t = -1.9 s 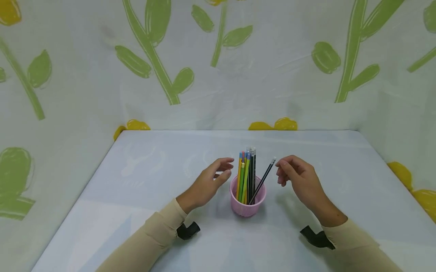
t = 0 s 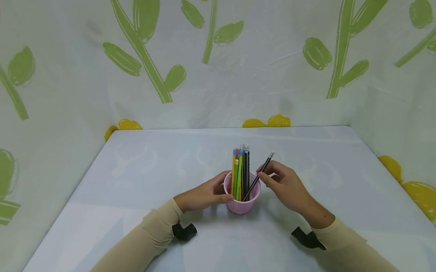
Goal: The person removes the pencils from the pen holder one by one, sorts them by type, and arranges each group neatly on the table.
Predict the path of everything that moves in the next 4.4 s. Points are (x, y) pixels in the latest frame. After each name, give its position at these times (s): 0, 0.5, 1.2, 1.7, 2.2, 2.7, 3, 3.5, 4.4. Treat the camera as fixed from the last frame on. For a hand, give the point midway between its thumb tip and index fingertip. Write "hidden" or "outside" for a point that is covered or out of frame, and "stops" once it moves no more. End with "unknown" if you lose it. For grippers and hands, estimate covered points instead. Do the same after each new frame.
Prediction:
black striped pencil: (259, 176) (268, 170) (282, 164) (284, 163) (278, 168) (272, 172) (269, 175) (267, 180) (265, 184)
right hand: (257, 176) (270, 163) (286, 154) (286, 151) (275, 153) (268, 157) (266, 162) (263, 169) (262, 174)

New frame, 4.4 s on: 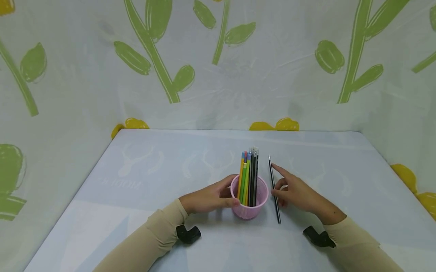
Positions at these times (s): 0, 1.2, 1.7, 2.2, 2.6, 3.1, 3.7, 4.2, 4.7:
right hand: (269, 178) (270, 192) (267, 187) (262, 171) (260, 166) (256, 170) (255, 172) (255, 175) (259, 172)

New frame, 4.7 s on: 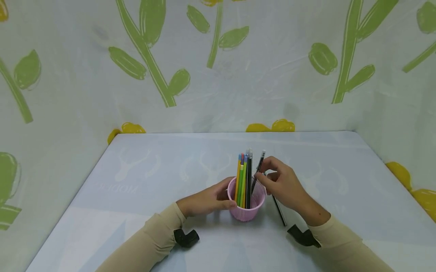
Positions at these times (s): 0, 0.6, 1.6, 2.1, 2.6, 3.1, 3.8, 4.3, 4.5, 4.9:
black striped pencil: (256, 178) (261, 173) (291, 156) (281, 165) (274, 175) (273, 181) (274, 186) (275, 190) (276, 193) (276, 194)
right hand: (256, 173) (263, 166) (295, 146) (280, 151) (270, 163) (267, 169) (267, 173) (267, 177) (268, 179) (267, 183)

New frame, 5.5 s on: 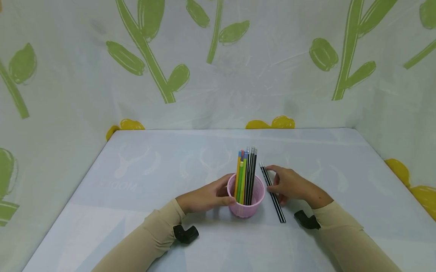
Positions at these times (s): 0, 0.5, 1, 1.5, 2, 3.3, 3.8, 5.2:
black striped pencil: (253, 177) (253, 177) (253, 177) (253, 177) (253, 177) (257, 175) (264, 168) (282, 158)
right hand: (265, 180) (265, 176) (261, 170) (254, 170) (252, 174) (255, 173) (264, 162) (280, 148)

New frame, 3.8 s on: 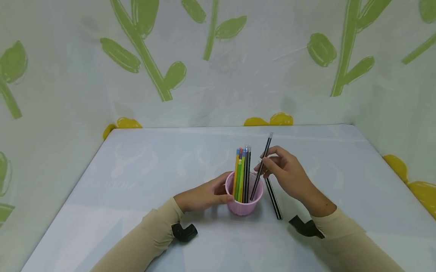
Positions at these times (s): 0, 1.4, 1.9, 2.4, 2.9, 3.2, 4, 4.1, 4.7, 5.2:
black striped pencil: (262, 166) (279, 157) (275, 164) (275, 169) (274, 171) (275, 173) (274, 183) (274, 184) (274, 188) (275, 189)
right hand: (261, 160) (278, 146) (271, 153) (270, 157) (269, 160) (269, 161) (267, 169) (267, 170) (267, 173) (267, 174)

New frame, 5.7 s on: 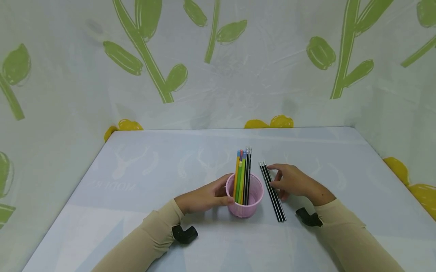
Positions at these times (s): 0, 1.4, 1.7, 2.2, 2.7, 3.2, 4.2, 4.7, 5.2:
black striped pencil: (274, 191) (274, 203) stops
black striped pencil: (249, 177) (249, 177) (249, 177) (249, 177) (250, 176) (256, 172) (285, 158) (282, 162) (279, 168)
right hand: (268, 177) (251, 166) (247, 169) (246, 174) (248, 174) (256, 165) (286, 144) (279, 146) (272, 153)

